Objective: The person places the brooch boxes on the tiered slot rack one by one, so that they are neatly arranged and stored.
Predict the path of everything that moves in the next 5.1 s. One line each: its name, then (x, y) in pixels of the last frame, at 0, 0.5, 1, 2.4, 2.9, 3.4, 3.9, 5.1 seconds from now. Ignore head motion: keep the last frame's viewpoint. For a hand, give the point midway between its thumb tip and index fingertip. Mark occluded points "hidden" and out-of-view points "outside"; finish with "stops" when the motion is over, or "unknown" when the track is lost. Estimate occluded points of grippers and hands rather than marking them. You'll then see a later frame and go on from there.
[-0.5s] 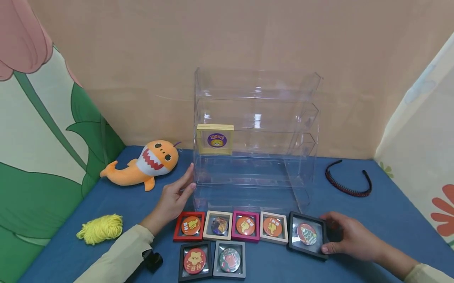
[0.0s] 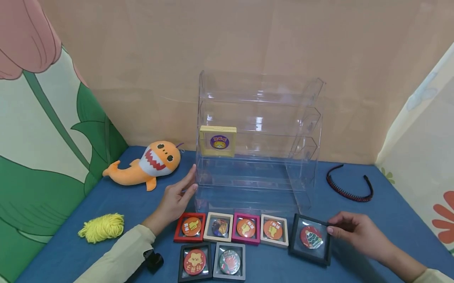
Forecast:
black brooch box with Christmas tree badge: (311, 239) (319, 221) (320, 189) (274, 138) (262, 136) (258, 142) (256, 143) (253, 144)
right hand: (323, 227) (332, 211) (338, 182) (290, 130) (276, 127) (271, 133) (268, 135) (264, 136)

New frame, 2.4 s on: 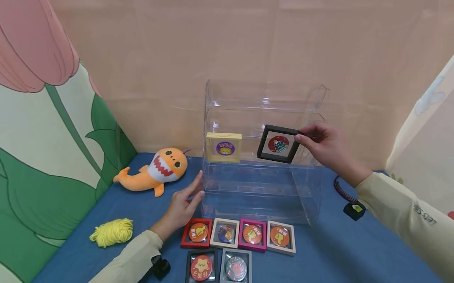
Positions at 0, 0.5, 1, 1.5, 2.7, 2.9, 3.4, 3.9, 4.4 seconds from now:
black brooch box with Christmas tree badge: (279, 144) (267, 142) (263, 148) (262, 149) stops
right hand: (295, 136) (281, 133) (276, 139) (273, 141) (269, 142) (270, 143) (281, 171) (288, 229) (287, 236)

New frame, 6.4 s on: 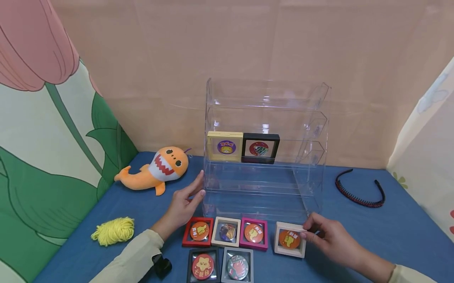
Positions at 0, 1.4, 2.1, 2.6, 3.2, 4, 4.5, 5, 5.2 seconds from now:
pale pink brooch box with orange badge: (290, 240) (288, 198) (268, 179) (251, 173) (240, 175) (234, 178) (227, 178) (222, 178) (221, 177)
right hand: (299, 233) (299, 195) (278, 176) (259, 171) (247, 174) (241, 176) (235, 176) (230, 176) (229, 176)

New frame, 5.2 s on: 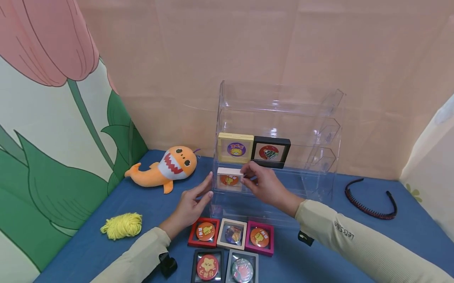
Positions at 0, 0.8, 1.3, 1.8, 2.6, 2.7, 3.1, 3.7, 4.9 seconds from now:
magenta brooch box with orange badge: (260, 237) (260, 237) (260, 237) (260, 237) (260, 237) (260, 237) (260, 238) (265, 240) (274, 243)
right hand: (238, 178) (237, 177) (243, 181) (256, 207) (266, 241) (265, 240) (264, 236) (269, 238) (277, 242)

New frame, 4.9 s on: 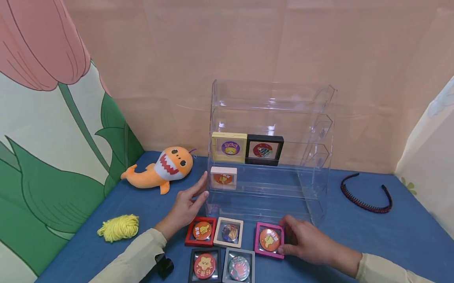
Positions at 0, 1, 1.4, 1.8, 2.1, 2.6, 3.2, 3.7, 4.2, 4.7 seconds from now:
magenta brooch box with orange badge: (270, 240) (272, 218) (269, 199) (267, 184) (264, 179) (262, 175) (261, 181) (256, 181) (252, 181) (250, 180)
right hand: (273, 239) (279, 214) (278, 197) (275, 182) (272, 176) (270, 174) (267, 179) (261, 179) (258, 179) (256, 178)

